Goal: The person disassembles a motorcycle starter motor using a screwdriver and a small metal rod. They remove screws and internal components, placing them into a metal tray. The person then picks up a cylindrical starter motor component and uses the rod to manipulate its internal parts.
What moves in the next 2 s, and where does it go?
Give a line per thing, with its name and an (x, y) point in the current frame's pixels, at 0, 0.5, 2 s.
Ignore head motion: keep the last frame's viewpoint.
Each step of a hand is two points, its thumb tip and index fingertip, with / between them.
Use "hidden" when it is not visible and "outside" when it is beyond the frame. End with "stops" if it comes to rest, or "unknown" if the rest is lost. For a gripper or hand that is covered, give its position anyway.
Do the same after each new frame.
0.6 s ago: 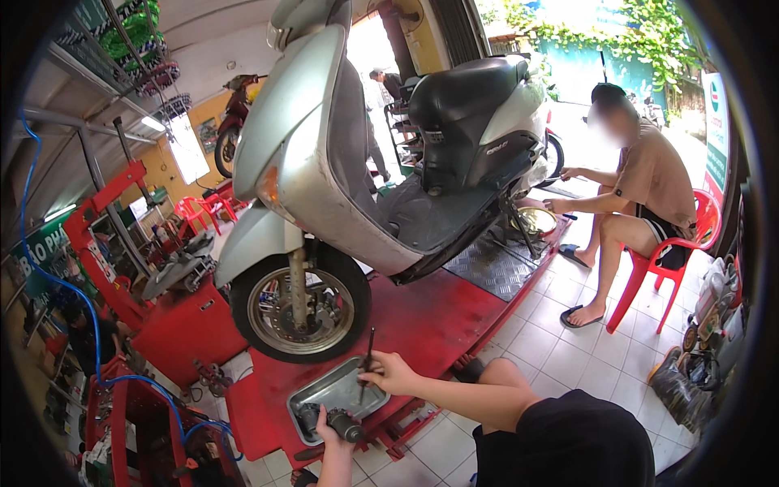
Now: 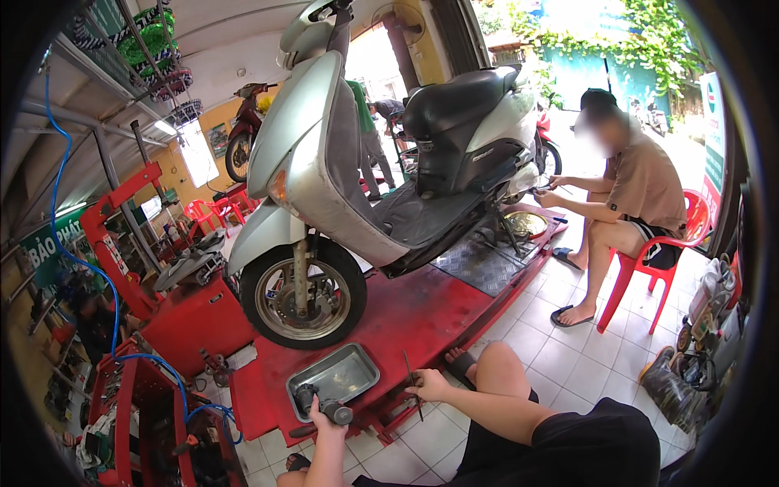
cylindrical starter motor component: (336, 413) (330, 432) (373, 469)
thin dark metal rod: (414, 386) (435, 394) (426, 398)
left hand: (312, 396)/(326, 395) (311, 412)/(323, 418) (351, 460)/(366, 459)
right hand: (405, 391)/(410, 380) (433, 398)/(433, 386) (422, 406)/(425, 393)

